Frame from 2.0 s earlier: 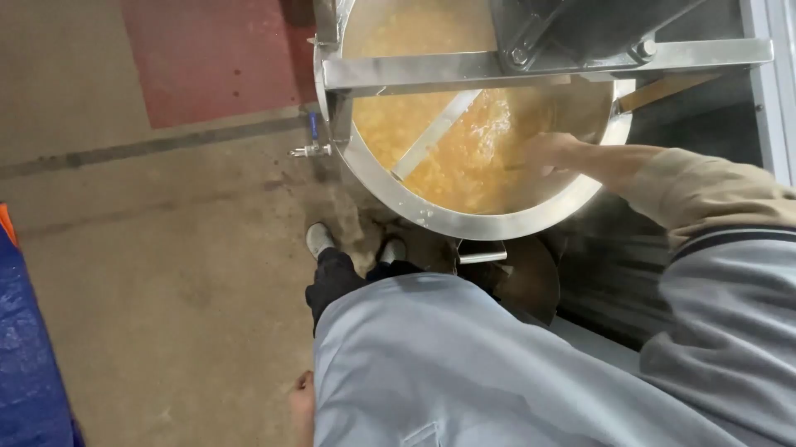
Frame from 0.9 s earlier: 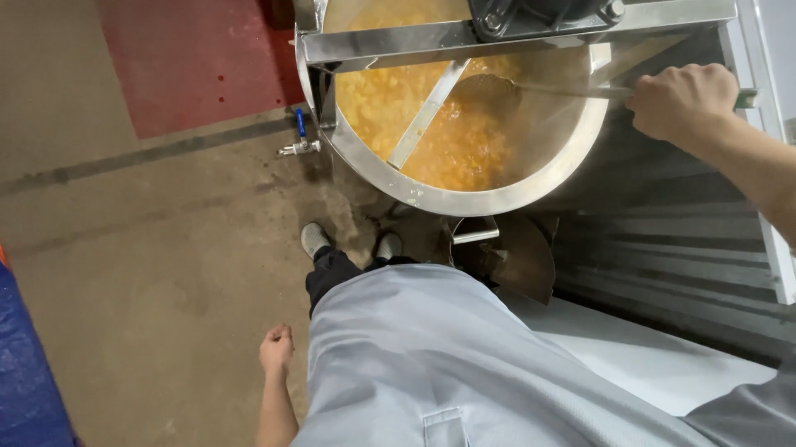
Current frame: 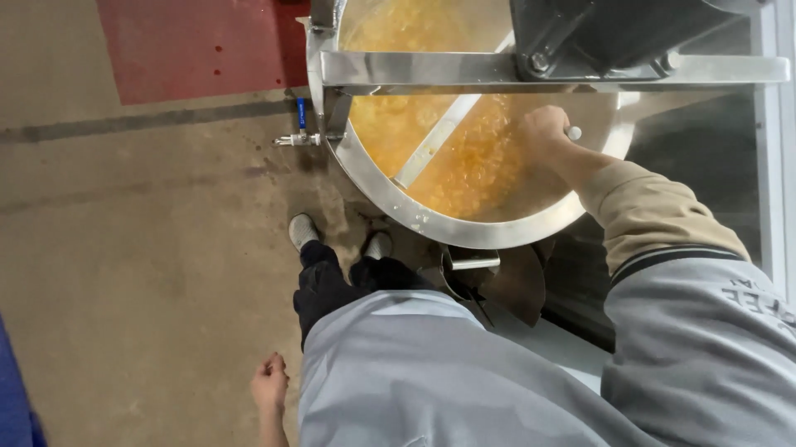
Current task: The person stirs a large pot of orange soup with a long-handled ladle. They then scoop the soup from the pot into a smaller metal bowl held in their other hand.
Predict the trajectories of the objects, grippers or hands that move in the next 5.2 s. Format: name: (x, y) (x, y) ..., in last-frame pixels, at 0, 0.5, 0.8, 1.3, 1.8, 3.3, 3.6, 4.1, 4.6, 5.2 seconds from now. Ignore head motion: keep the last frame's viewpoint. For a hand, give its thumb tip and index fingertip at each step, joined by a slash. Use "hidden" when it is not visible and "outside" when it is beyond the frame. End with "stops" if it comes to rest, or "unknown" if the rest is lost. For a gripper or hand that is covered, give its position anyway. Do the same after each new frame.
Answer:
long-handled perforated metal ladle: (529, 129) (536, 158) (533, 181) (539, 181) (570, 164) (525, 186) (549, 198) (628, 162) (571, 140) (546, 145)
left hand: (279, 356)/(282, 360) (279, 349)/(283, 352) (275, 316)/(277, 315) (248, 314)/(250, 315) (230, 288)/(233, 286) (241, 332)/(242, 328) (243, 313)/(243, 308) (241, 313)/(242, 307) (237, 315)/(237, 310) (219, 344)/(224, 363)
right hand: (539, 141)/(538, 139) (554, 108)/(559, 121) (579, 168)/(554, 170) (640, 191)/(624, 212) (636, 184)/(640, 196) (584, 183)/(584, 195) (601, 206)/(633, 223) (713, 192)/(706, 207) (594, 164)/(591, 162) (543, 163)/(541, 150)

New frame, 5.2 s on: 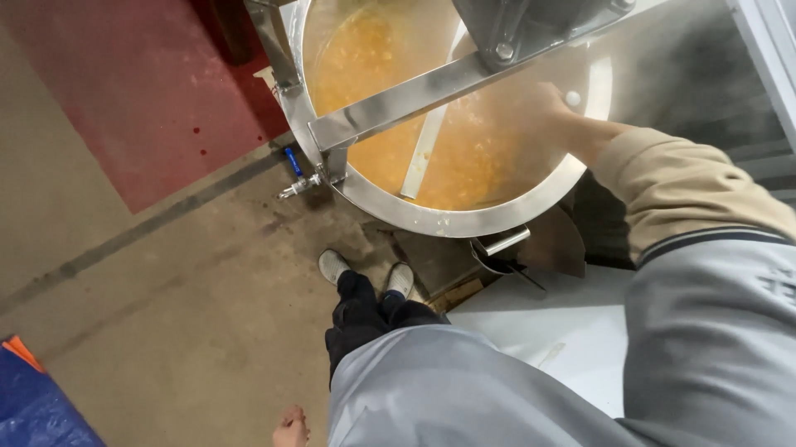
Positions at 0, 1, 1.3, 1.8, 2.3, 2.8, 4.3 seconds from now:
long-handled perforated metal ladle: (529, 106) (597, 151) (615, 129) (586, 104) (524, 120) (535, 130) (589, 86)
left hand: (294, 404)/(304, 420) (294, 364)/(295, 359) (297, 372)/(296, 367) (302, 376)/(302, 371) (294, 400)/(293, 395) (296, 392)/(301, 397) (304, 368)/(303, 364)
right hand: (532, 123)/(526, 111) (652, 152)/(688, 161) (668, 134)/(707, 157) (629, 119)/(633, 126) (542, 131)/(531, 124) (530, 122)/(528, 124) (639, 97)/(646, 114)

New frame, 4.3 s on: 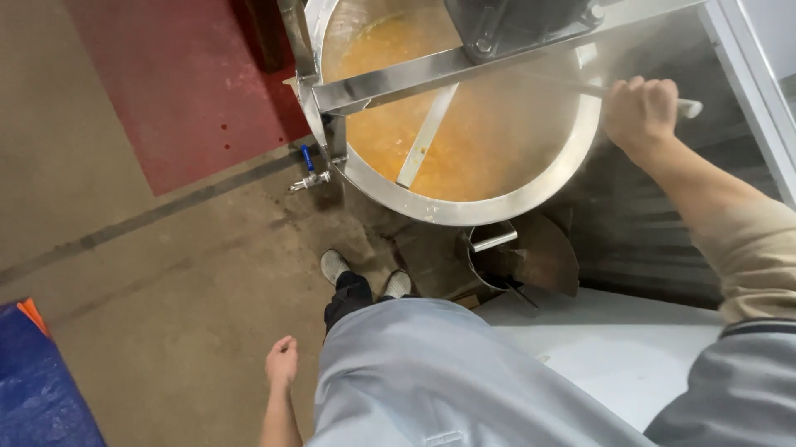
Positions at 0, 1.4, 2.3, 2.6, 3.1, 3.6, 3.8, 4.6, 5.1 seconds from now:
long-handled perforated metal ladle: (578, 87) (520, 152) (590, 151) (575, 178) (552, 206) (470, 219) (494, 216) (498, 217) (432, 138)
left hand: (292, 341)/(292, 338) (279, 340)/(278, 339) (284, 346)/(283, 342) (285, 340)/(283, 335) (264, 323)/(263, 320) (242, 293)/(243, 292) (234, 292)/(235, 292) (221, 291)/(223, 290) (202, 249)/(200, 247)
right hand: (623, 98)/(629, 115) (568, 139)/(567, 136) (645, 205)/(662, 200) (610, 238)/(617, 242) (575, 306)/(568, 319) (509, 338)/(504, 343) (509, 327)/(505, 340) (497, 335)/(486, 362) (451, 253)/(459, 245)

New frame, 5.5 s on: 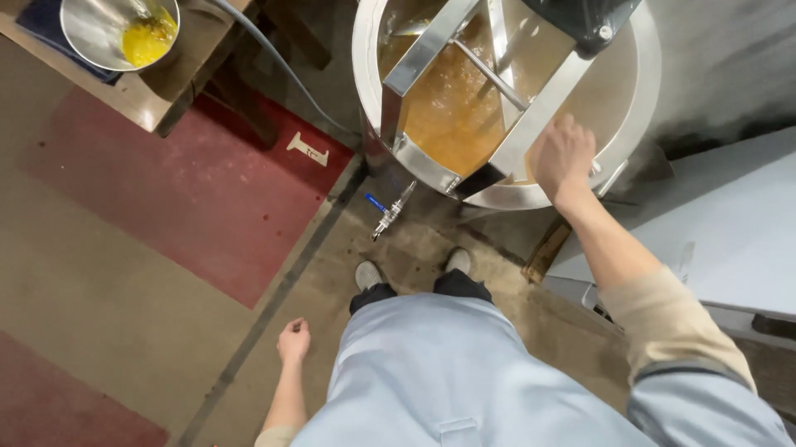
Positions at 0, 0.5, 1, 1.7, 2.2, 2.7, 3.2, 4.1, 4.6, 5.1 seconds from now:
long-handled perforated metal ladle: (491, 77) (467, 81) (494, 113) (492, 128) (479, 100) (468, 92) (463, 126) (511, 151) (515, 157) (537, 155)
left hand: (303, 322)/(299, 321) (327, 333)/(324, 332) (363, 349)/(364, 347) (334, 336)/(333, 335) (327, 331)/(328, 329) (325, 331)/(325, 329) (340, 340)/(338, 337) (344, 316)/(340, 313) (350, 325)/(344, 323) (362, 347)/(354, 345)
right hand: (548, 149)/(550, 136) (516, 107)/(501, 104) (553, 125)/(520, 135) (565, 132)/(552, 138) (557, 126)/(549, 137) (490, 102)/(485, 110) (456, 84)/(439, 85) (579, 172)/(581, 176) (585, 216)/(575, 201) (592, 246)/(593, 224)

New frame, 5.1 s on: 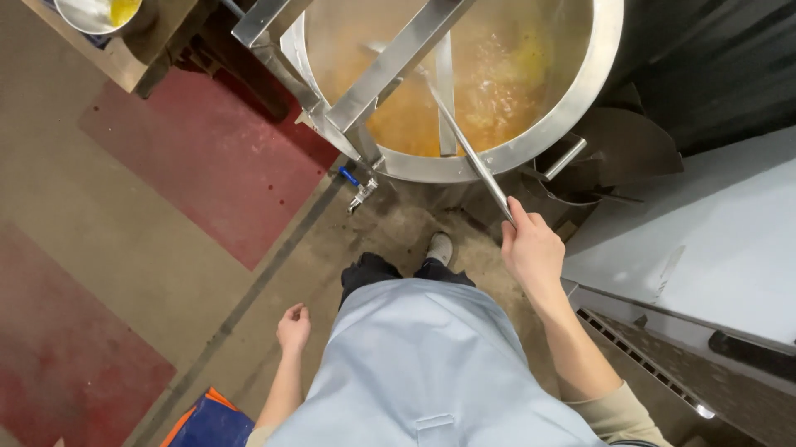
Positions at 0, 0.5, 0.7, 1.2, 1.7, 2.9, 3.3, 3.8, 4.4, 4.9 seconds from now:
long-handled perforated metal ladle: (450, 122) (455, 130) (443, 144) (480, 202) (522, 148) (470, 168) (451, 150) (495, 147) (517, 137) (505, 117)
metal bowl with yellow liquid: (98, 7) (98, 7) (98, 7) (98, 7) hidden outside outside (199, 200) (398, 252) (416, 247)
left hand: (303, 308)/(300, 305) (303, 312)/(300, 309) (310, 342)/(310, 337) (313, 355)/(315, 353) (315, 282)/(313, 280) (107, 27)/(95, 40) (98, 50)/(76, 46) (175, 259)/(159, 221) (341, 301)/(330, 257) (361, 293)/(346, 250)
right hand: (505, 225)/(510, 201) (500, 223)/(502, 203) (487, 245)/(486, 226) (508, 300)/(498, 288) (539, 226)/(528, 217) (470, 229)/(461, 235) (459, 210)/(457, 202) (525, 193)/(515, 178) (550, 164)/(538, 167) (534, 159)/(542, 138)

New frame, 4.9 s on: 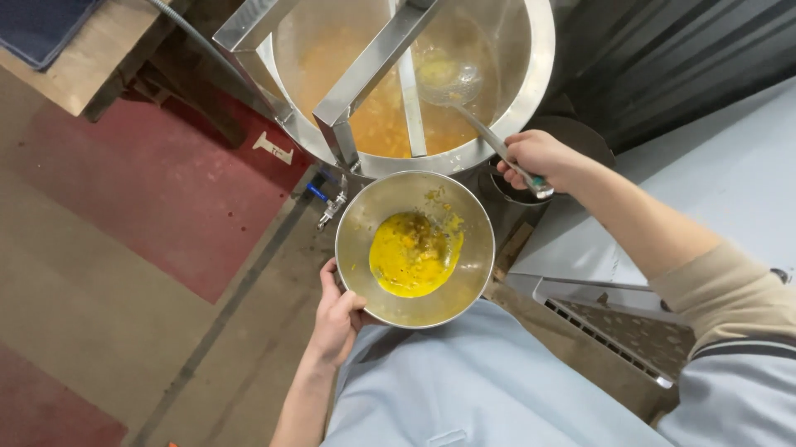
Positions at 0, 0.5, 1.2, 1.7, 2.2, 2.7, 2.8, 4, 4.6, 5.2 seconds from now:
long-handled perforated metal ladle: (479, 127) (498, 121) (517, 80) (546, 27) (523, 1) (514, 8) (514, 11) (509, 66) (429, 128) (399, 148)
metal bowl with yellow liquid: (414, 250) (486, 236) (499, 232) (462, 214) (488, 222) (491, 212) (494, 207) (366, 242) (115, 212) (57, 37)
left hand: (363, 301)/(343, 261) (400, 291)/(376, 256) (413, 291)/(387, 257) (415, 299)/(380, 277) (466, 320)/(424, 310) (474, 313)/(431, 306) (477, 309)/(434, 302) (368, 331)/(331, 325) (205, 313)/(175, 291) (150, 214)/(133, 189)
right hand: (510, 161)/(512, 143) (541, 185)/(540, 157) (563, 112)/(580, 105) (634, 15)/(663, 20) outside outside outside (626, 26)/(631, 32) (502, 153)/(514, 152) (454, 188)/(461, 201)

